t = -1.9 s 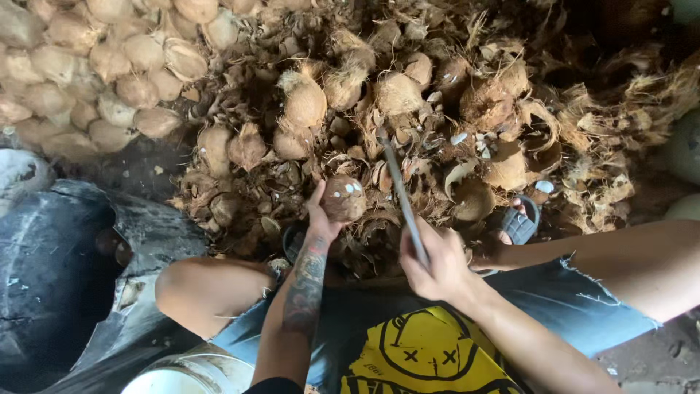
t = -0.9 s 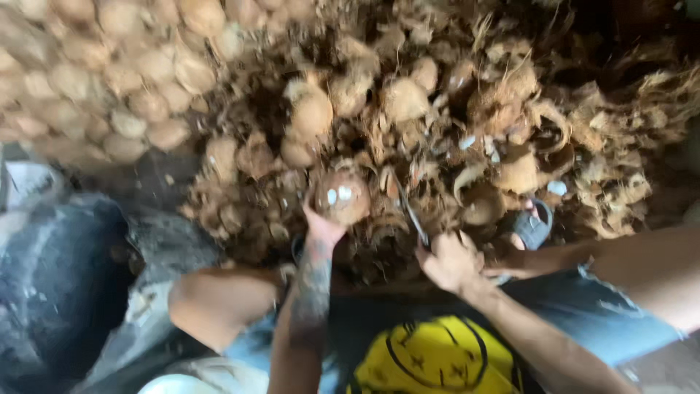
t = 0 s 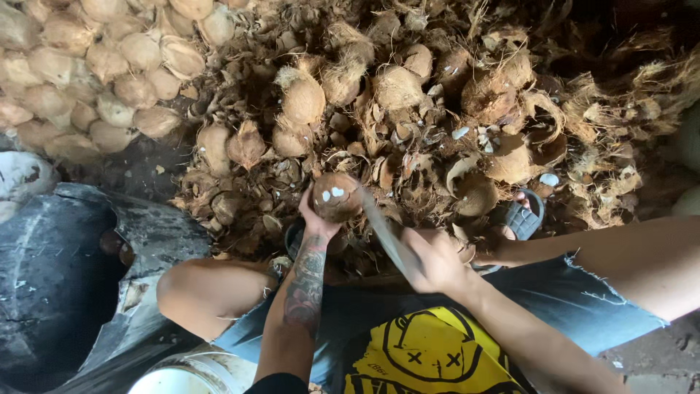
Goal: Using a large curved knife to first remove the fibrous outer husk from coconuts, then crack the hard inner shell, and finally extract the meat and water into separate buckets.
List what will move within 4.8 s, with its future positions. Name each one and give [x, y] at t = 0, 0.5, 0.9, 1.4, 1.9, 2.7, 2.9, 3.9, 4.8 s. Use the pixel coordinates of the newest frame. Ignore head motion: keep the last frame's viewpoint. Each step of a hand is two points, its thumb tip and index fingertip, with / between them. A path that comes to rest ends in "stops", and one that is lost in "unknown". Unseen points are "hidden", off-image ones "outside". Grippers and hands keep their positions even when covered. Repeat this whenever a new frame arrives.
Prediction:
brown coconut with white spots: [337, 197] [350, 197] [337, 188] [343, 190] [349, 200] [348, 190] [358, 194] [341, 189] [333, 181]
large curved knife: [388, 238] [499, 257] [405, 203] [393, 213] [396, 228] [379, 221] [395, 238] [481, 235] [404, 215]
left hand: [312, 188]/[332, 187] [332, 181]/[350, 185] [316, 176]/[328, 171] [322, 178]/[334, 174] [338, 182]/[346, 178] [331, 177]/[347, 174] [355, 190]/[355, 168] [324, 177]/[336, 177] [307, 166]/[324, 163]
right hand: [402, 262]/[401, 254] [411, 260]/[410, 271] [410, 246]/[420, 248] [406, 264]/[423, 272] [404, 267]/[417, 281] [390, 275]/[394, 280] [393, 273]/[390, 284] [414, 263]/[421, 275] [398, 249]/[417, 266]

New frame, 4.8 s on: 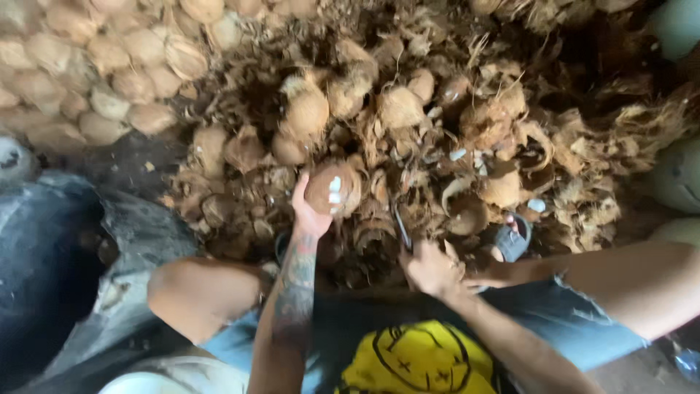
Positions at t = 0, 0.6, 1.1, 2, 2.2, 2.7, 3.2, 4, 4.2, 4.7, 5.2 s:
brown coconut with white spots: [332, 189] [341, 202] [330, 191] [341, 201] [340, 202] [341, 206] [331, 198] [338, 189] [336, 197] [329, 192] [329, 190]
large curved knife: [401, 228] [386, 219] [408, 227] [464, 254] [400, 234] [387, 242] [371, 235] [396, 233] [404, 199] [398, 221] [403, 233]
left hand: [309, 173]/[325, 171] [319, 190]/[333, 188] [303, 181]/[323, 176] [330, 186]/[333, 195] [323, 184]/[335, 185] [331, 184]/[338, 192] [312, 185]/[329, 187] [319, 187]/[330, 180] [321, 188]/[332, 186] [306, 182]/[319, 175] [305, 183]/[319, 179]
right hand: [394, 261]/[410, 279] [390, 270]/[400, 295] [401, 261]/[412, 285] [393, 263]/[395, 267] [416, 277]/[409, 270] [387, 275]/[399, 280] [391, 267]/[394, 262] [395, 272]/[404, 283] [400, 255]/[396, 259] [389, 255]/[408, 275] [401, 269]/[408, 295]

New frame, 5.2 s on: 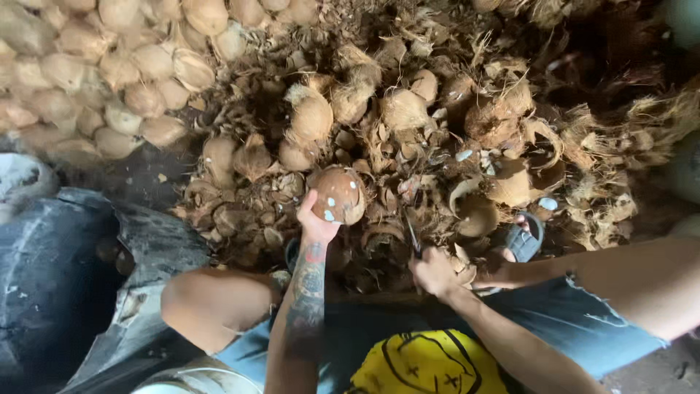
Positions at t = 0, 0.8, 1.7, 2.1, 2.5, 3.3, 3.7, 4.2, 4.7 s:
brown coconut with white spots: [338, 195] [344, 204] [346, 202] [348, 206] [351, 208] [354, 206] [357, 207] [341, 199] [354, 208]
large curved knife: [413, 235] [427, 203] [407, 240] [408, 256] [417, 227] [503, 276] [406, 235] [398, 230] [397, 240]
left hand: [314, 189]/[327, 184] [327, 188]/[338, 189] [322, 188]/[340, 189] [328, 192]/[339, 201] [332, 194]/[347, 196] [339, 187]/[353, 194] [335, 193]/[350, 192] [306, 190]/[332, 180] [339, 195]/[349, 193]
right hand: [412, 271]/[420, 297] [414, 255]/[408, 246] [407, 270]/[416, 272] [410, 277]/[410, 272] [417, 269]/[415, 274] [422, 288]/[423, 285] [409, 279]/[412, 280] [405, 277]/[420, 287] [405, 281]/[411, 282]

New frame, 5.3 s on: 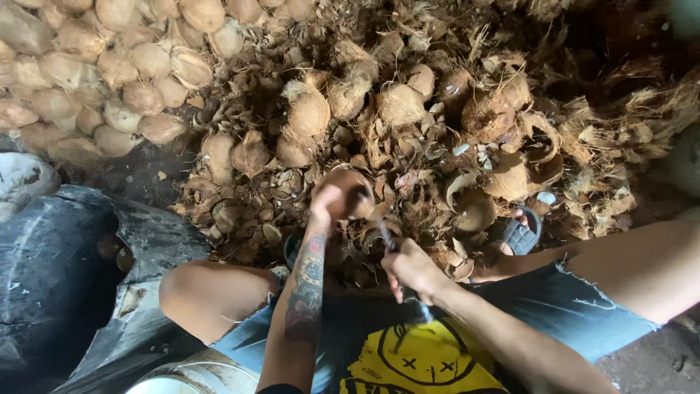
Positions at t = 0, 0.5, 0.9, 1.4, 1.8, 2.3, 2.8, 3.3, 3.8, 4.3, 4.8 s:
brown coconut with white spots: [349, 195] [342, 192] [338, 193] [340, 190] [339, 201] [344, 210] [338, 204] [343, 212] [339, 211] [338, 209] [335, 203]
large curved knife: [389, 243] [384, 227] [448, 230] [402, 220] [366, 234] [402, 250] [415, 284] [406, 223] [383, 214] [385, 221] [396, 227]
left hand: [328, 181]/[340, 172] [317, 179]/[333, 181] [313, 181]/[330, 178] [301, 181]/[332, 168] [316, 188]/[335, 187] [325, 189]/[340, 188] [314, 190]/[335, 187] [328, 199]/[344, 194] [318, 190]/[337, 187] [320, 186]/[346, 184] [306, 193]/[337, 189]
right hand: [387, 271]/[389, 287] [423, 291]/[425, 304] [409, 267]/[414, 269] [403, 277]/[404, 277] [395, 281]/[393, 261] [412, 284]/[406, 270] [408, 293]/[410, 295] [407, 284]/[408, 285] [401, 269]/[403, 261] [398, 267]/[411, 263] [401, 277]/[410, 273]

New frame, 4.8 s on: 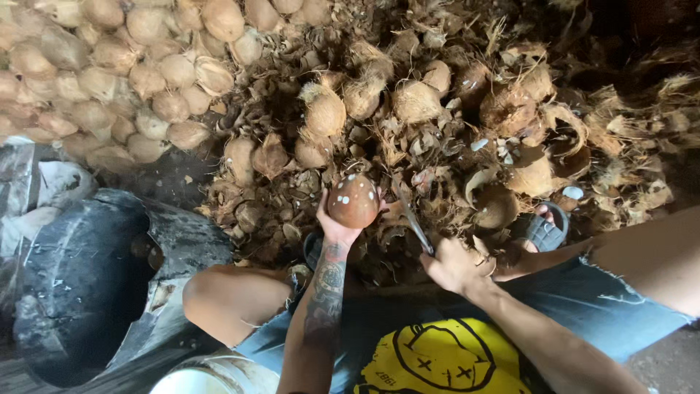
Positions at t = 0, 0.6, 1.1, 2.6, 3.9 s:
brown coconut with white spots: [353, 201] [354, 200] [369, 207] [155, 210] [156, 224]
large curved knife: [415, 224] [412, 189] [441, 156] hidden hidden
left hand: [325, 192]/[355, 187] [331, 189]/[347, 188] [351, 196]/[363, 192] [129, 315]/[114, 327] [149, 336]/[161, 340]
right hand: [420, 275]/[429, 271] [410, 244]/[419, 238] [429, 189]/[448, 179] [151, 219]/[138, 179] [167, 231]/[148, 221]

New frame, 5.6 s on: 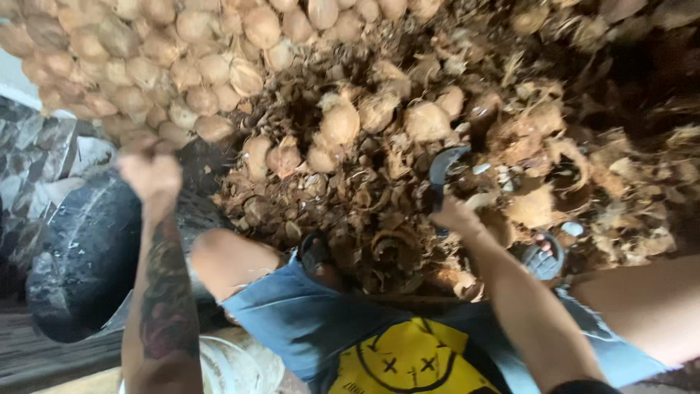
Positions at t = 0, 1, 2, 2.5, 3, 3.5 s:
large curved knife: [442, 175] [473, 150] outside outside [593, 122] [400, 232]
tan coconut with fiber tuft: [494, 228] [494, 228] [481, 243] [488, 218] [383, 211] [362, 206]
left hand: [166, 146]/[167, 141] [386, 186]/[388, 183] [478, 275]/[500, 226] [494, 236]/[488, 205] [366, 189]/[386, 196] [344, 187]/[353, 201]
right hand: [428, 222]/[442, 213] [478, 185]/[474, 185] outside/[682, 141] outside [509, 194]/[515, 193] [400, 259]/[407, 267]

